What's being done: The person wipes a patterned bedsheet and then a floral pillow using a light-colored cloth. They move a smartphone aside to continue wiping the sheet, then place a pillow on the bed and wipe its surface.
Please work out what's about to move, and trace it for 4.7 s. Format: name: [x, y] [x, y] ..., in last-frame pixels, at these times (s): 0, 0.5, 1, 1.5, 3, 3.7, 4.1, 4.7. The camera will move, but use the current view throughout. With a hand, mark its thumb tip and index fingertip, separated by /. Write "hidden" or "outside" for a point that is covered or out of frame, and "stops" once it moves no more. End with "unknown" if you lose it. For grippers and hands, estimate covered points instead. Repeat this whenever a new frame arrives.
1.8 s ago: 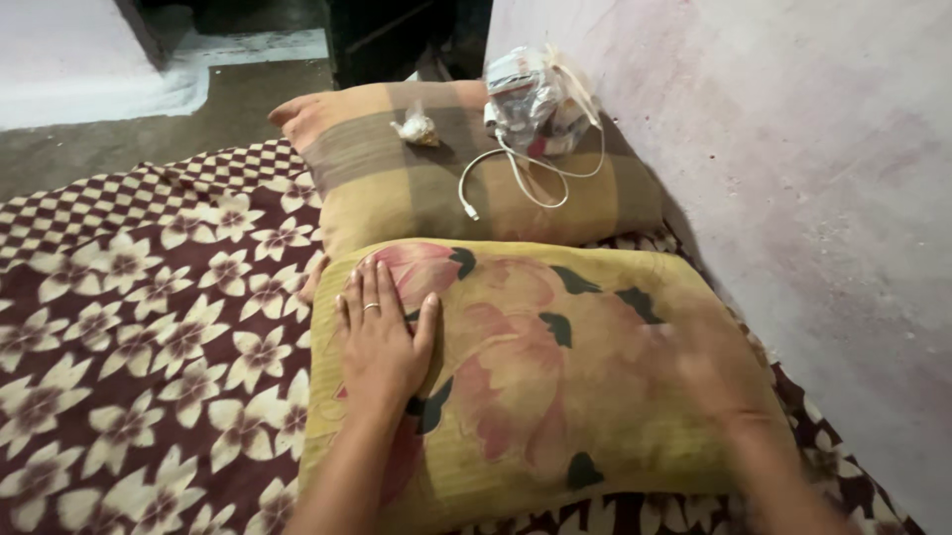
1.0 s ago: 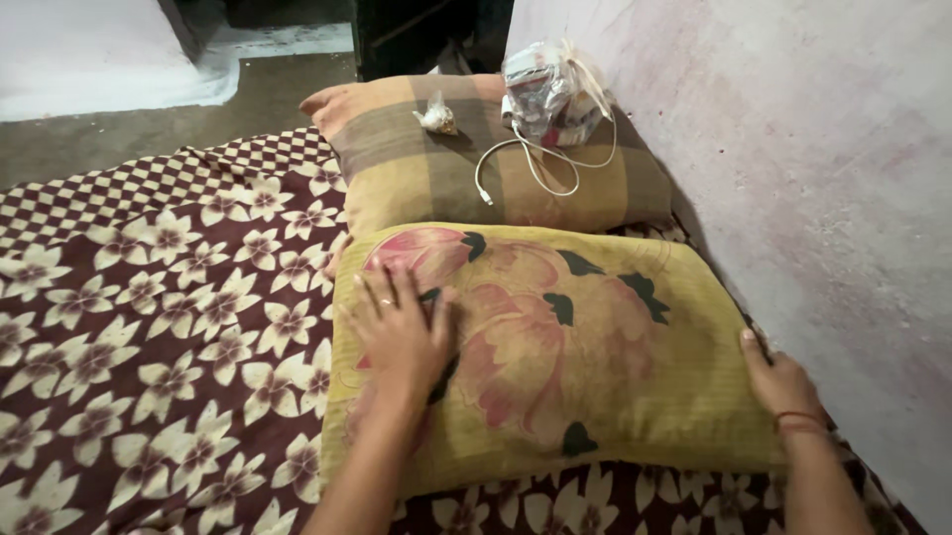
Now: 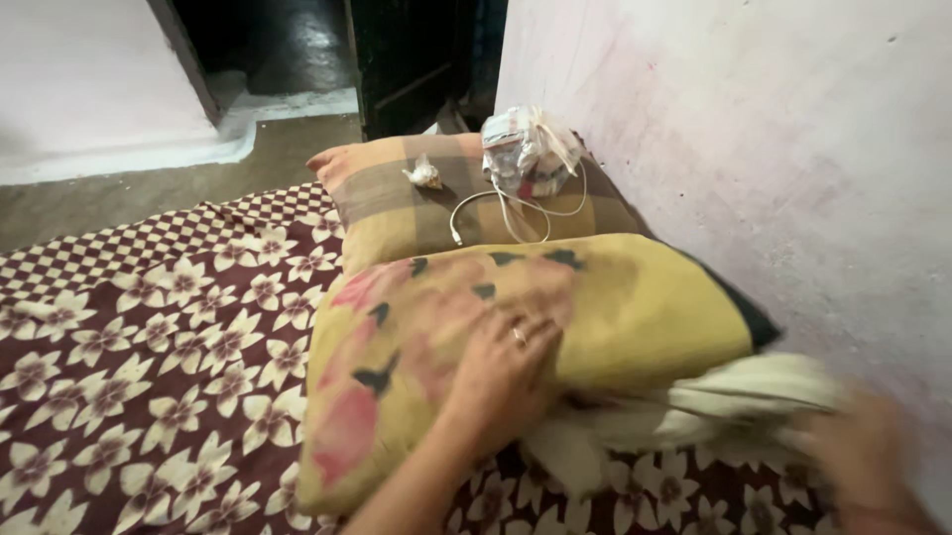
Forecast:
light-colored cloth: [714, 409] [620, 355] [696, 322] [656, 341] [779, 395] [753, 380] [697, 359] [651, 366]
yellow floral pillow: [513, 349] [522, 395] stops
left hand: [556, 392]/[559, 330] [567, 345]/[560, 287] [633, 313]/[633, 298] [637, 350]/[617, 280] [474, 334]/[446, 295] [477, 334]/[453, 296] [474, 334]/[454, 296] [456, 322]/[447, 305]
right hand: [751, 414]/[777, 391] [682, 329]/[695, 274] [665, 350]/[720, 295] [664, 361]/[745, 261] [750, 382]/[763, 339] [731, 388]/[742, 344] [689, 370]/[698, 339] [642, 378]/[650, 335]

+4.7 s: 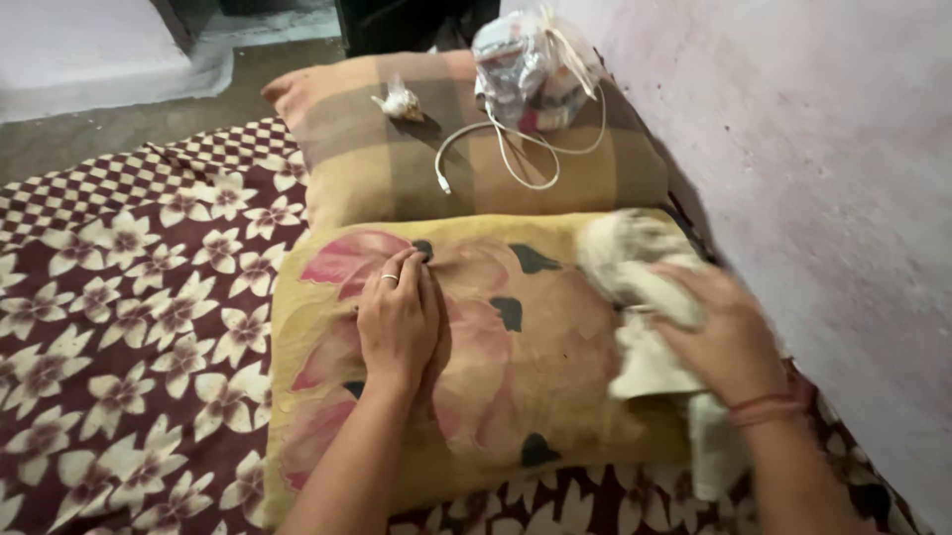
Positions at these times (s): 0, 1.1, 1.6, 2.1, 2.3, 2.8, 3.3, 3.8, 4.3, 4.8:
light-colored cloth: [654, 312] [591, 380] [623, 322] [722, 322] [560, 343] [729, 312] [568, 329] [702, 290] [705, 296] [522, 334]
left hand: [431, 272]/[420, 252] [433, 253]/[412, 259] [439, 269]/[408, 242] [353, 328]/[314, 283] [351, 328]/[315, 285] [353, 323]/[323, 281] [351, 315]/[326, 277] [347, 316]/[324, 279] [345, 321]/[319, 281] [342, 330]/[312, 289]
right hand: [643, 326]/[654, 277] [580, 425]/[567, 360] [616, 343]/[618, 296] [701, 323]/[722, 284] [498, 395]/[496, 333] [697, 305]/[734, 253] [553, 385]/[538, 324] [681, 320]/[700, 271] [689, 305]/[711, 256] [465, 373]/[438, 315]

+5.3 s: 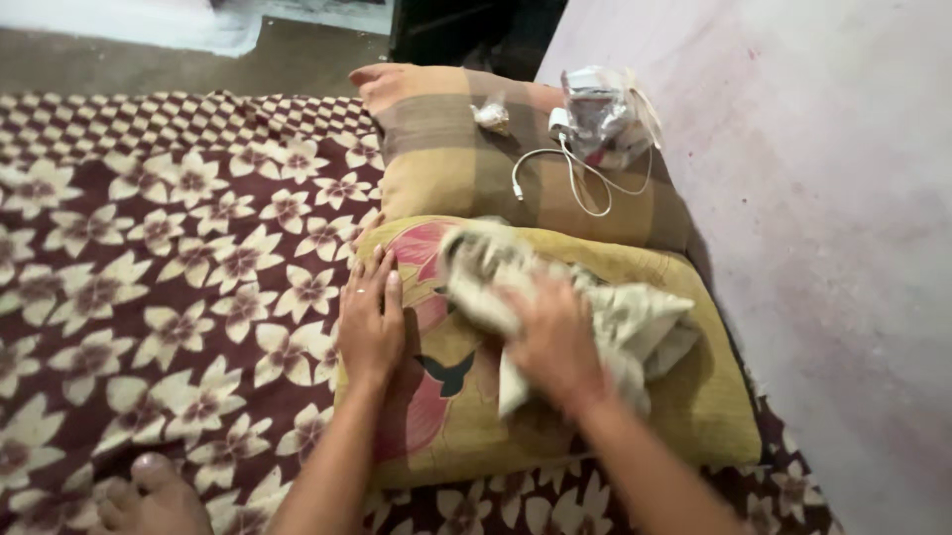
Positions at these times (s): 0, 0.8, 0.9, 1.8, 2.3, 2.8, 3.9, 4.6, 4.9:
light-colored cloth: [558, 305] [487, 291] [492, 331] [606, 364] [664, 339] [771, 385] [634, 377] [655, 357] [710, 369]
left hand: [392, 280]/[390, 255] [331, 265]/[372, 257] [339, 267]/[381, 267] [459, 298]/[402, 259] [451, 297]/[410, 256] [444, 294]/[406, 255] [436, 295]/[411, 259] [432, 293]/[409, 257] [428, 293]/[406, 257]
right hand: [512, 340]/[490, 296] [448, 320]/[419, 282] [455, 371]/[421, 337] [600, 409]/[576, 356] [648, 387]/[652, 332] [757, 377]/[779, 346] [622, 432]/[591, 387] [619, 416]/[611, 353] [695, 398]/[693, 347]

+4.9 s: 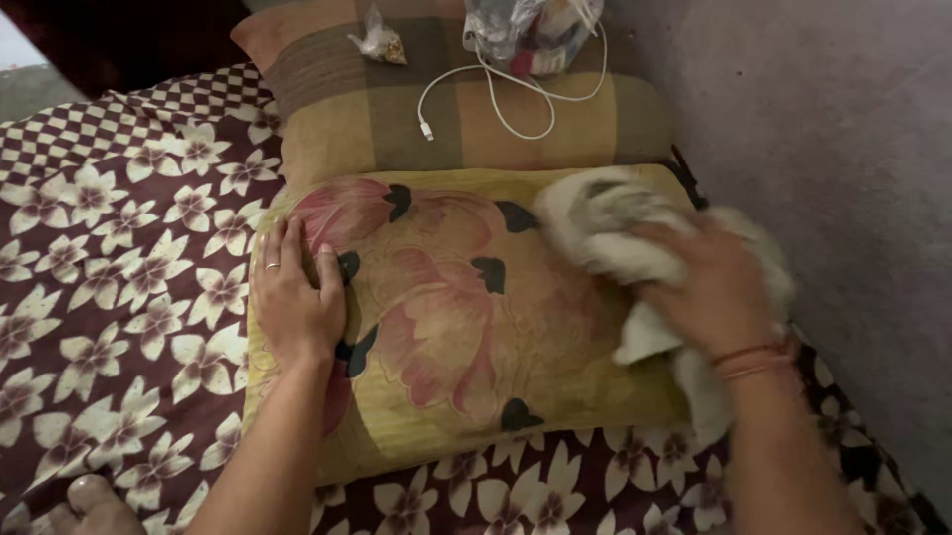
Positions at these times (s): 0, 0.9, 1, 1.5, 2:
light-colored cloth: [654, 260] [710, 255] [706, 246] [661, 240] [497, 302]
right hand: [642, 296]/[632, 239] [696, 270]/[707, 216] [682, 268]/[698, 207] [662, 270]/[657, 224] [515, 364]/[447, 331]

